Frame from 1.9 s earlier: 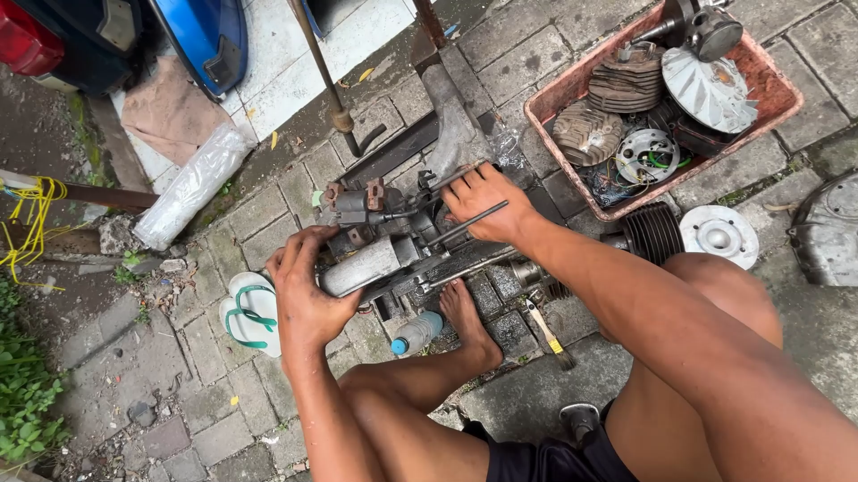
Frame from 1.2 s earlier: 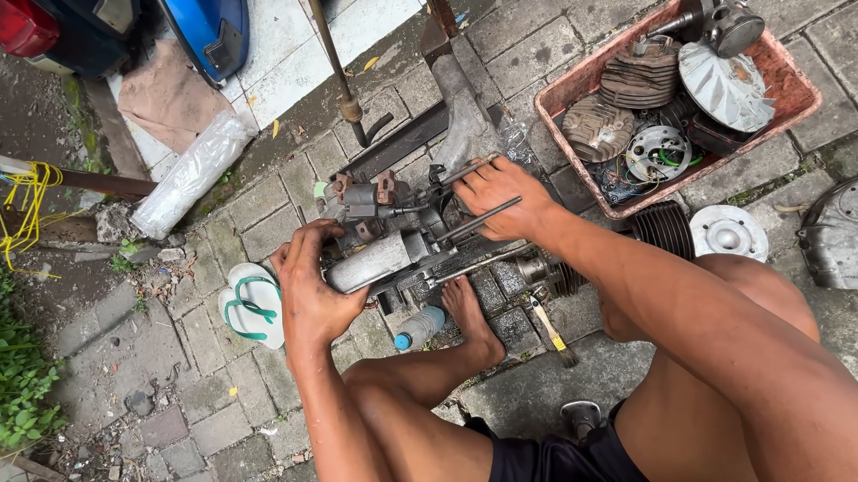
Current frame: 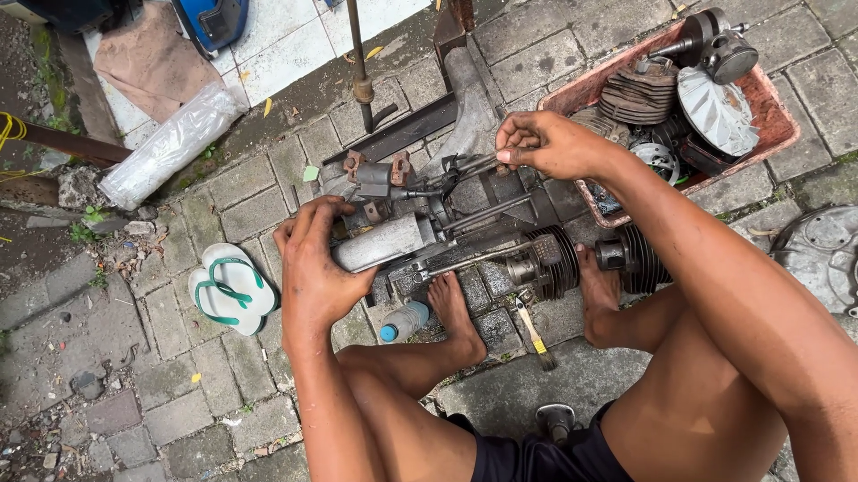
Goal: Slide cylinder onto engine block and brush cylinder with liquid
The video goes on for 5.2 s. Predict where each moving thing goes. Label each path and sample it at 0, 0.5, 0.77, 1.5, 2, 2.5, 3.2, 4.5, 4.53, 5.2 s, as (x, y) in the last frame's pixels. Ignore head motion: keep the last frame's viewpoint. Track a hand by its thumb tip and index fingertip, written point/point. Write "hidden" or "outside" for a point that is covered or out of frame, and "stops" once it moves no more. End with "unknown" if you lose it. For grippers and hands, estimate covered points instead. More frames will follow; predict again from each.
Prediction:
black ignition cable: (429, 189) (429, 189) (429, 189) (429, 189) (429, 189) (437, 172) (332, 217) (338, 199) (339, 200) (374, 197)
left hand: (379, 266)/(355, 214) (383, 267)/(361, 219) (384, 280)/(365, 222) (381, 295)/(367, 221) (382, 282)/(367, 213) (387, 273)/(377, 208) (402, 284)/(350, 196) (328, 198)/(338, 180) (325, 201)/(342, 185) (333, 188)/(355, 205)
right hand: (502, 156)/(502, 152) (525, 141)/(536, 159) (520, 128)/(533, 160) (496, 143)/(537, 163) (493, 143)/(493, 132) (453, 159)/(454, 149) (409, 216)/(373, 213) (381, 200)/(382, 200) (380, 200)/(382, 200) (395, 179)/(389, 160)

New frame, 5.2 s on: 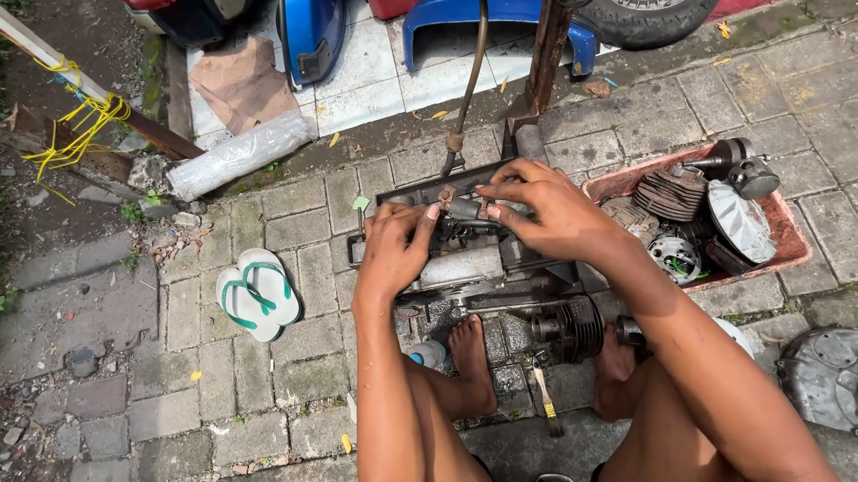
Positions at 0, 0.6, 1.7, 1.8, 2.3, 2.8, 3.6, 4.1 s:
black ignition cable: (472, 224) (461, 213) (466, 177) (465, 176) (459, 175) (456, 176) (456, 180) (478, 196)
left hand: (435, 210)/(439, 231) (413, 219)/(425, 210) (459, 185)/(462, 178) (457, 188)/(459, 182) (437, 195)/(452, 183) (441, 200)/(446, 174) (444, 149)/(460, 187) (463, 169)/(454, 201)
right hand: (492, 213)/(485, 198) (466, 219)/(455, 209) (480, 184)/(466, 169) (478, 183)/(465, 172) (473, 200)/(468, 193) (474, 186)/(465, 189) (461, 194)/(467, 208) (464, 196)/(460, 198)

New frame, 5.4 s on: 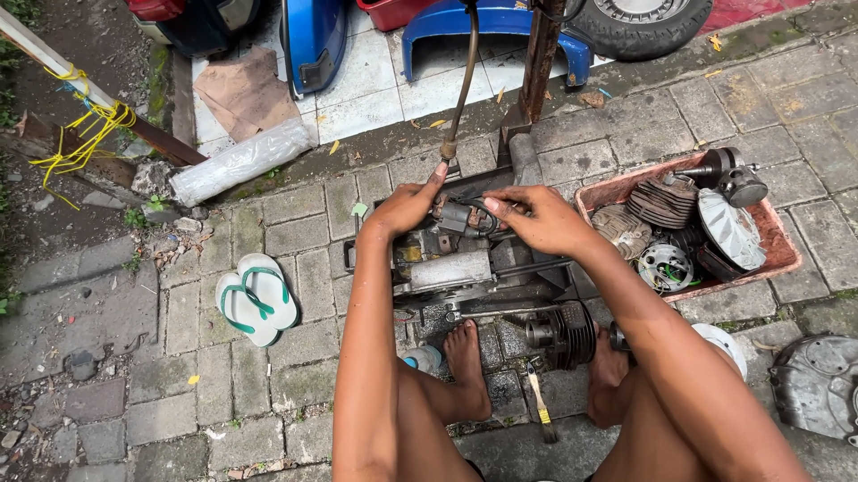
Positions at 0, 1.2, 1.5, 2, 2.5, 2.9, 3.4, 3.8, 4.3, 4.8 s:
black ignition cable: (480, 205) (475, 182) (480, 210) (482, 216) (480, 203) (462, 192) (448, 188) (449, 185) (452, 185) (463, 164)
left hand: (448, 164)/(444, 205) (439, 160)/(452, 161) (466, 194)/(463, 184) (455, 194)/(463, 184) (452, 186)/(460, 176) (440, 191)/(444, 186) (432, 198)/(433, 184) (415, 204)/(428, 183) (391, 212)/(395, 206) (405, 206)/(412, 197)
right hand: (491, 200)/(486, 196) (501, 181)/(484, 186) (481, 194)/(475, 196) (464, 198)/(471, 198) (479, 183)/(483, 192) (477, 199)/(478, 192) (468, 198)/(452, 190) (472, 191)/(460, 184) (473, 192)/(463, 183) (485, 184)/(480, 169)

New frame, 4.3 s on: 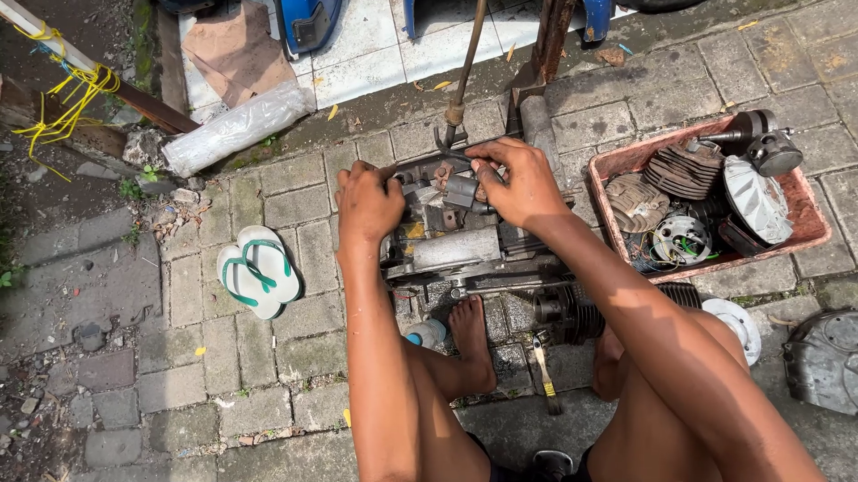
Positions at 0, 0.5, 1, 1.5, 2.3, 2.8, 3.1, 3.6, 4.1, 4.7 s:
black ignition cable: (459, 157) (471, 134) (486, 141) (488, 143) (507, 148) stops
left hand: (393, 186)/(397, 179) (408, 180)/(415, 170) (407, 180)/(414, 175) (426, 177)/(432, 181) (456, 182)/(458, 182) (511, 223)/(480, 199) (537, 257)/(495, 188) (535, 244)/(487, 186) (533, 238)/(488, 193) (559, 250)/(541, 234)
right hand: (481, 165)/(471, 155) (495, 156)/(490, 139) (501, 153)/(496, 136) (505, 158)/(497, 143) (607, 196)/(610, 185) (543, 264)/(551, 199) (522, 257)/(524, 201) (515, 220)/(525, 207) (518, 242)/(524, 200) (668, 211)/(670, 217)

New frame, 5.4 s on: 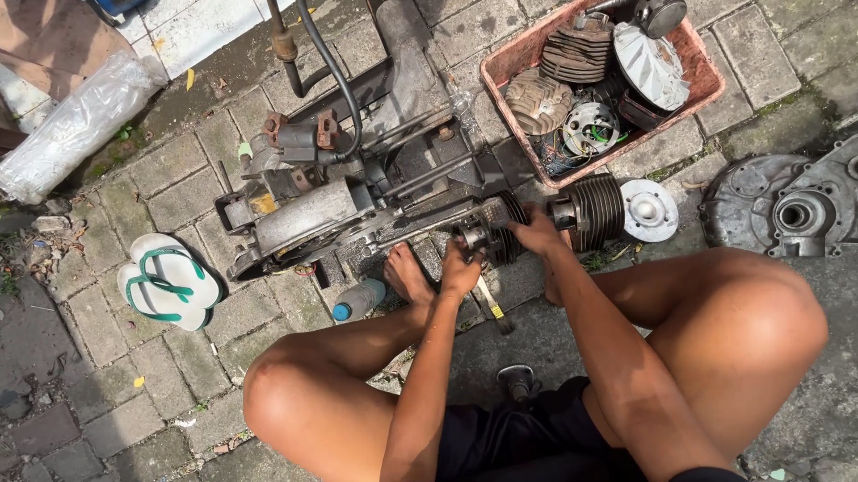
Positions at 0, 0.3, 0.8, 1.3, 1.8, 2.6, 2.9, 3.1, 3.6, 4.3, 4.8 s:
black finned engine cylinder: (493, 230) (494, 230) (535, 256) (583, 161) (564, 110) (504, 92) (518, 95) (503, 96) (475, 102) (480, 108) (481, 108)
left hand: (486, 252)/(467, 246) (473, 233)/(460, 237) (536, 253)/(525, 264) (573, 254)/(503, 173) (458, 221)/(460, 214) (368, 154)/(301, 115) (366, 151)/(304, 123) (368, 145)/(302, 121) (361, 142)/(298, 115) (355, 138)/(296, 117) (356, 135)/(297, 119)
right hand: (508, 223)/(526, 210) (507, 213)/(521, 216) (537, 215)/(577, 228) (613, 73)/(612, 108) (576, 66)/(591, 88) (512, 39)/(565, 51) (530, 47)/(575, 60) (511, 47)/(548, 57) (482, 54)/(528, 66) (500, 72)/(512, 82) (498, 72)/(509, 78)

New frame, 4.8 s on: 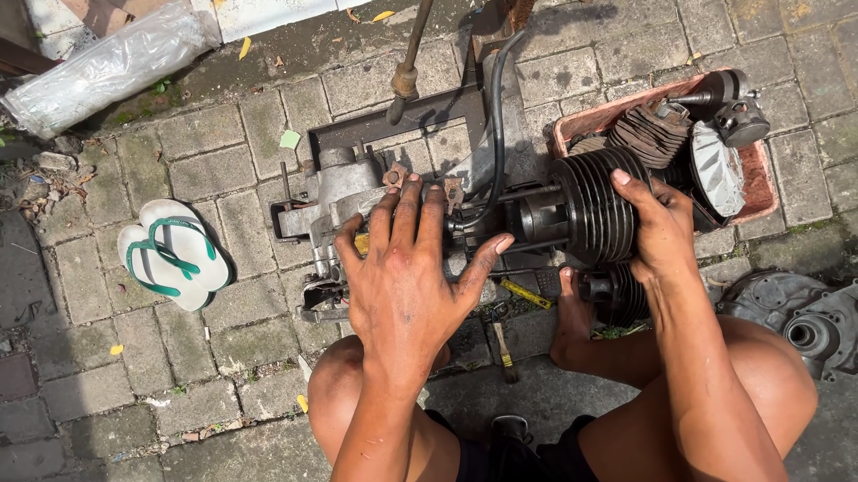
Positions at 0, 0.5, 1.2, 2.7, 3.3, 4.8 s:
left hand: (507, 240)/(436, 195) (505, 239)/(433, 196) (499, 242)/(429, 193) (528, 241)/(533, 230) (519, 239)/(545, 227) (516, 229)/(535, 229)
right hand: (615, 177)/(618, 181) (615, 178)/(613, 180) (616, 171)/(617, 185) (614, 171)/(625, 193) (613, 165)/(610, 171) (621, 164)/(626, 197)

